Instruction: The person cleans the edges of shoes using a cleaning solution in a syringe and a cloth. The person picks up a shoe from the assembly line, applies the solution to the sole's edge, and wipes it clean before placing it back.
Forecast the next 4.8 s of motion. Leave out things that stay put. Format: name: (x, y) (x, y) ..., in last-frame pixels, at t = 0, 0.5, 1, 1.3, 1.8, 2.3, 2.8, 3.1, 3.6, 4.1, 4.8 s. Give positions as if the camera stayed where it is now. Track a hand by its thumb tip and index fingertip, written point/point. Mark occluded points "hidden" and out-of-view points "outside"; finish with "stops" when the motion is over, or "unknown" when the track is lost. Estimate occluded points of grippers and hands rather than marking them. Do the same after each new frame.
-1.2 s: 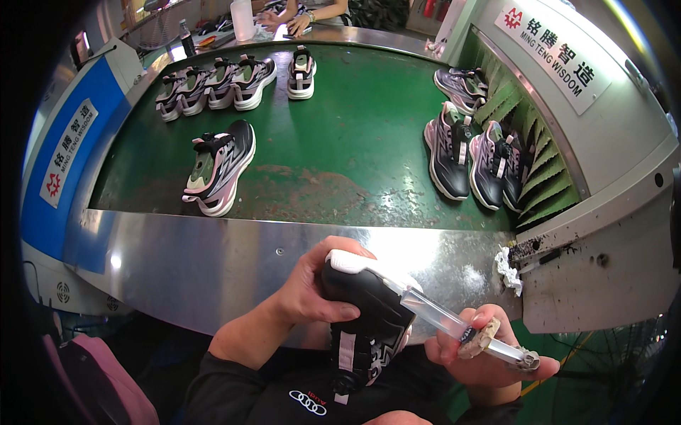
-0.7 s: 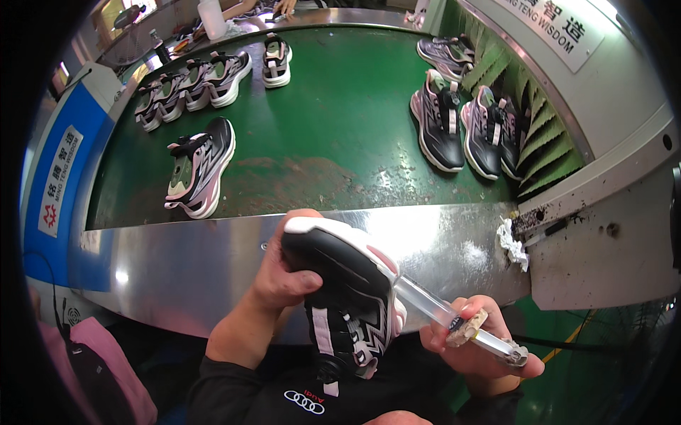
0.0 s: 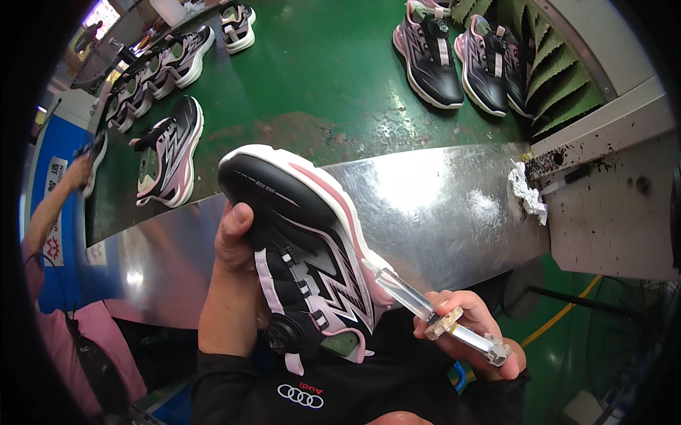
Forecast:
black, pink and white sneaker: (309, 250) (309, 247) (309, 245) (297, 254) (278, 265) (273, 276) (294, 292) (329, 280) (346, 281) (376, 275) (387, 257)
clear plastic syringe: (434, 317) (432, 342) (432, 340) (428, 336) (414, 327) (396, 331) (395, 338) (399, 339) (428, 376) (473, 401) (453, 384)
left hand: (233, 203)/(277, 163) (232, 183)/(269, 160) (234, 169)/(268, 159) (222, 179)/(251, 173) (194, 233)/(215, 224) (184, 293)/(198, 279) (224, 344)/(230, 305) (272, 360)/(283, 310) (316, 355)/(350, 316) (385, 326)/(407, 306) (418, 298)/(432, 275)
right hand: (521, 379)/(434, 304) (507, 401)/(435, 335) (491, 402)/(435, 337) (486, 398)/(431, 332) (457, 397)/(411, 323) (429, 403)/(397, 326) (424, 413)/(394, 335) (424, 421)/(398, 335) outside/(424, 373) outside/(476, 409) outside/(449, 397)

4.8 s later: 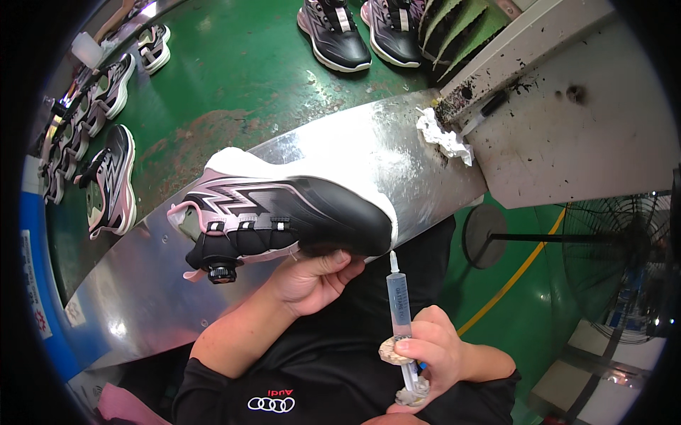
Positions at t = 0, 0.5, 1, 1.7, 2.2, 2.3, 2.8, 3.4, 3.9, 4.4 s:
black, pink and white sneaker: (285, 215) (278, 206) (274, 201) (280, 207) (232, 242) (245, 242) (291, 32) stops
clear plastic syringe: (402, 333) (387, 325) (383, 325) (361, 322) (373, 251) (373, 220) (365, 209) (367, 211) (376, 217) (390, 235)
black, pink and white sneaker: (111, 181) (111, 181) (111, 181) (111, 181) (111, 181) (111, 181) (111, 181) (107, 174) (168, 237) (175, 238)
left hand: (342, 254)/(350, 229) (334, 248)/(357, 221) (331, 246)/(357, 225) (291, 237)/(333, 235) (205, 315)/(222, 279) (216, 317)/(225, 267) (255, 149)/(265, 148) (113, 190)/(93, 177) (179, 308)/(137, 264) (144, 170)/(147, 184)
right hand: (388, 406)/(397, 345) (363, 383)/(377, 339) (359, 381)/(375, 337) (355, 391)/(359, 344) (342, 288)/(369, 225) (338, 270)/(370, 206) (333, 265)/(367, 197) (334, 264)/(368, 199) (349, 282)/(377, 205) (385, 306)/(405, 210)

